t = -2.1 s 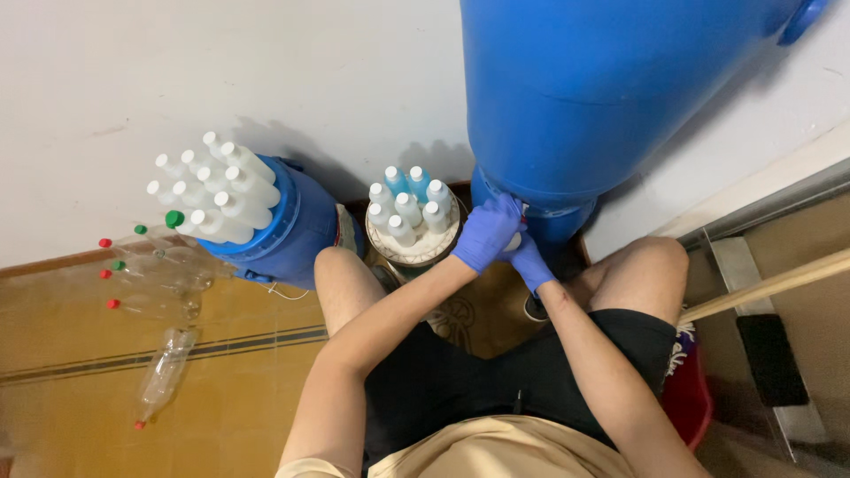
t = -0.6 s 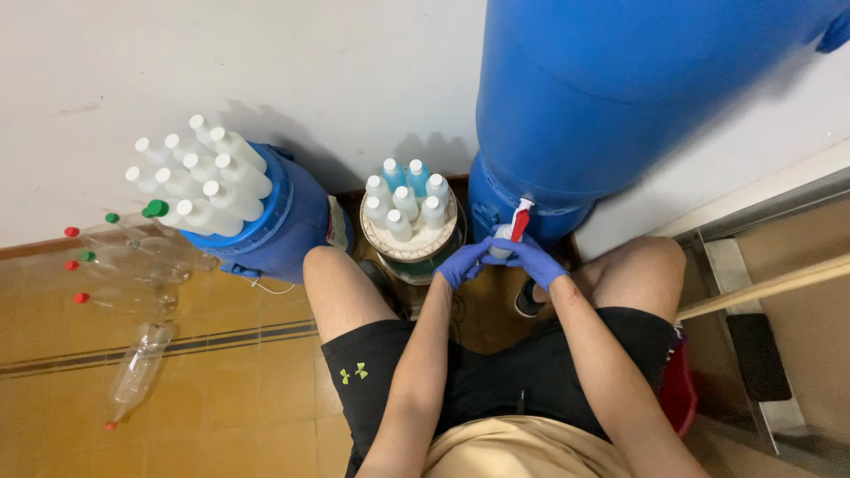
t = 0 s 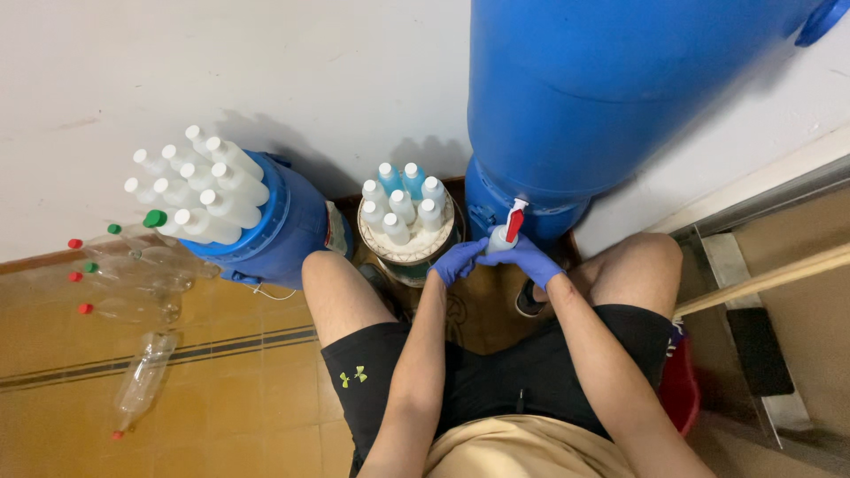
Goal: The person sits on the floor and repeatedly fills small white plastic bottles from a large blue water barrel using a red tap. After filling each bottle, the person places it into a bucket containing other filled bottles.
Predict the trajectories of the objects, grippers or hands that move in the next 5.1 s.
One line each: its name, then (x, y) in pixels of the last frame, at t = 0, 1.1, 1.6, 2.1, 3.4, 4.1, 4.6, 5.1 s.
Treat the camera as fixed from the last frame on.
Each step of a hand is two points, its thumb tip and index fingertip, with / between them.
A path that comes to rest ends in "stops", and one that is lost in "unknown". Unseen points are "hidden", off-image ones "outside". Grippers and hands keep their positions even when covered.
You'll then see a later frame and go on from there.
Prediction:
left hand: (491, 237)/(492, 245) (489, 239)/(490, 247) (488, 241)/(488, 250) (487, 242)/(488, 253) (485, 241)/(487, 250) (485, 240)/(487, 251) (488, 238)/(487, 248) (513, 245)/(499, 225)
right hand: (478, 258)/(483, 229) (479, 259)/(488, 231) (477, 261)/(486, 232) (478, 261)/(487, 232) (475, 257)/(484, 230) (479, 251)/(485, 226) (485, 254)/(488, 230) (487, 236)/(490, 222)

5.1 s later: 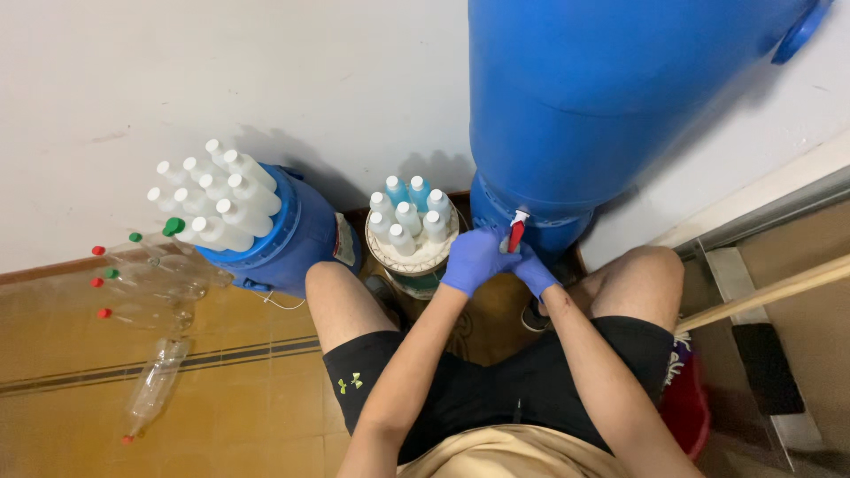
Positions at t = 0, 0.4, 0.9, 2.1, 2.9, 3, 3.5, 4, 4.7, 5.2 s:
small white plastic bottle: (507, 247) (509, 251) (516, 253) (467, 257) (471, 252) (466, 254) (462, 256) (463, 259) (458, 267) (427, 189)
small white plastic bottle: (382, 206) (382, 206) (382, 206) (382, 206) (382, 206) (382, 206) (382, 206) (382, 206) (391, 206) (391, 236)
white bottle cap: hidden hidden hidden (459, 249) (461, 245) (458, 248) (455, 248) (461, 254) (456, 249) (432, 173)
left hand: (520, 256)/(507, 237) (506, 233)/(503, 234) (513, 230)/(499, 229) (473, 252)/(464, 234) (463, 248)/(466, 243) (468, 253)/(463, 247) (464, 249)/(459, 244) (445, 247)/(453, 236) (403, 203)/(396, 190) (363, 195)/(361, 184)
right hand: (496, 250)/(499, 236) (481, 257)/(487, 235) (498, 255)/(504, 231) (453, 265)/(450, 241) (449, 253)/(450, 239) (446, 255)/(447, 241) (451, 258)/(453, 241) (443, 273)/(449, 240) (438, 284)/(454, 258) (408, 202)/(423, 179)

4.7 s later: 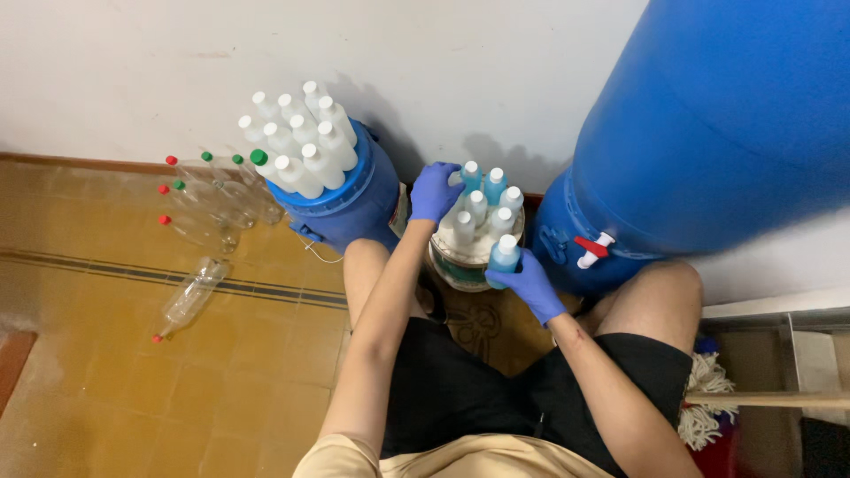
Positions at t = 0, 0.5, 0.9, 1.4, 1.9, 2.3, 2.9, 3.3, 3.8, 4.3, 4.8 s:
small white plastic bottle: (503, 262) (496, 176) (440, 165) (448, 181) (441, 186) stops
small white plastic bottle: (453, 183) (448, 214) (444, 247) (456, 254) (483, 268) (539, 292) (546, 278) (552, 272) (557, 263) (550, 258) (544, 271)
red tap handle: (592, 247) (592, 247) (592, 247) (592, 247) (592, 247) (592, 247) (592, 247) (592, 247) (577, 245) (567, 259) (567, 259)
white bottle cap: (507, 243) (506, 161) (439, 152) (449, 170) (438, 175) stops
white bottle cap: hidden hidden (423, 244) (439, 247) (472, 254) (541, 265) hidden hidden hidden hidden (506, 282)
left hand: (464, 184)/(460, 169) (429, 166)/(430, 155) (433, 245)/(432, 233) (448, 248)/(448, 236) (480, 258)/(484, 248) (550, 270)/(555, 260) (546, 277)/(567, 263) (527, 226)/(527, 222) (566, 233)/(555, 238) (549, 224)/(536, 250) (535, 263)/(529, 281)
right hand: (480, 272)/(501, 252) (475, 185)/(495, 165) (435, 178)/(432, 151) (455, 182)/(442, 167) (513, 262)/(521, 258) (520, 295)/(523, 279) (511, 284)/(525, 261) (529, 274)/(551, 255) (531, 256)/(547, 242) (530, 264)/(545, 245) (529, 282)/(537, 256)

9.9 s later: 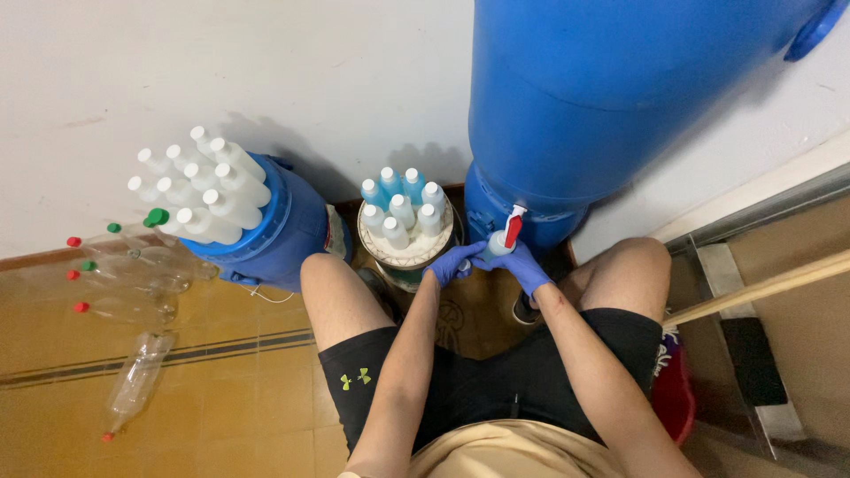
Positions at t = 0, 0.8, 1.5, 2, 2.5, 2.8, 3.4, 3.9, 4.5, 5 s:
small white plastic bottle: (497, 246) (497, 244) (506, 243) (504, 245) (472, 259) (460, 259) (456, 256) (464, 256) (467, 241) (466, 189)
small white plastic bottle: (433, 197) (433, 197) (433, 197) (433, 197) (433, 197) (433, 197) (433, 197) (433, 197) (439, 198) (412, 215)
white bottle cap: (464, 266) (463, 265) hidden hidden hidden (455, 250) (450, 251) (465, 247) (470, 231) (471, 182)
white bottle cap: (432, 187) (432, 187) (432, 187) (432, 187) (432, 187) (432, 187) (432, 187) (432, 187) (407, 208) (385, 227)
left hand: (488, 241)/(492, 250) (488, 240)/(489, 252) (509, 240)/(497, 233) (511, 217)/(508, 215) (458, 253)/(468, 227) (466, 254)/(461, 238) (466, 255)/(461, 244) (464, 249)/(465, 233) (441, 186)/(446, 177) (400, 228)/(395, 215)
right hand: (482, 260)/(487, 238) (473, 259)/(480, 238) (483, 248)/(488, 231) (491, 257)/(500, 237) (456, 272)/(463, 248) (445, 259)/(449, 243) (441, 250)/(446, 241) (450, 266)/(449, 241) (444, 254)/(457, 237) (443, 192)/(464, 177)

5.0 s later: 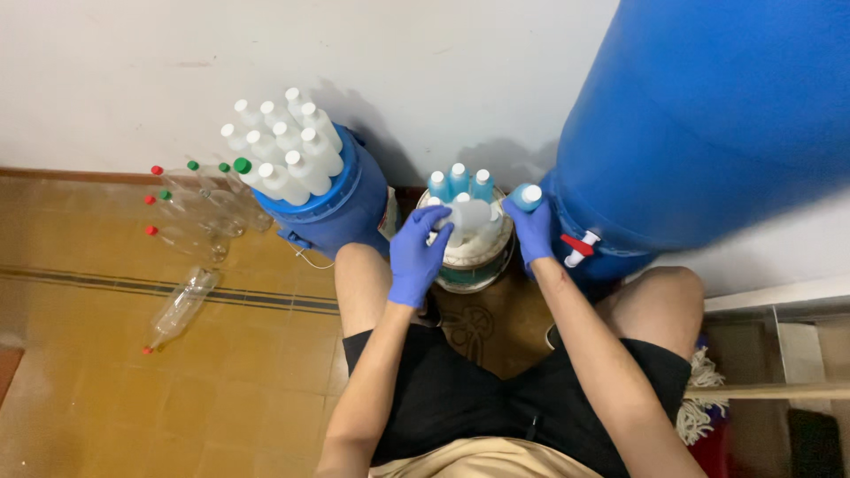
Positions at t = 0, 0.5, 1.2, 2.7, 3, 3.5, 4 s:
small white plastic bottle: (525, 200) (507, 199) (493, 202) stops
small white plastic bottle: (467, 215) (484, 267) (490, 272) (551, 279) (551, 268) (547, 269) (542, 271)
red tap handle: (578, 244) (578, 244) (578, 244) (578, 244) (573, 244) (574, 250) (563, 256)
white bottle cap: (531, 194) (512, 186) (494, 192) stops
white bottle cap: (437, 220) (463, 261) (472, 262) hidden hidden hidden hidden
left hand: (452, 226)/(451, 212) (473, 265)/(476, 254) (479, 266)/(483, 255) (537, 233)/(547, 227) (572, 254)/(556, 236) (582, 259)/(561, 275) (536, 252)/(530, 272)
right hand: (500, 198)/(524, 188) (483, 198)/(501, 187) (508, 251)/(527, 216) (525, 278)/(548, 262) (522, 262)/(546, 245) (527, 263)/(543, 242) (536, 289)/(536, 261)

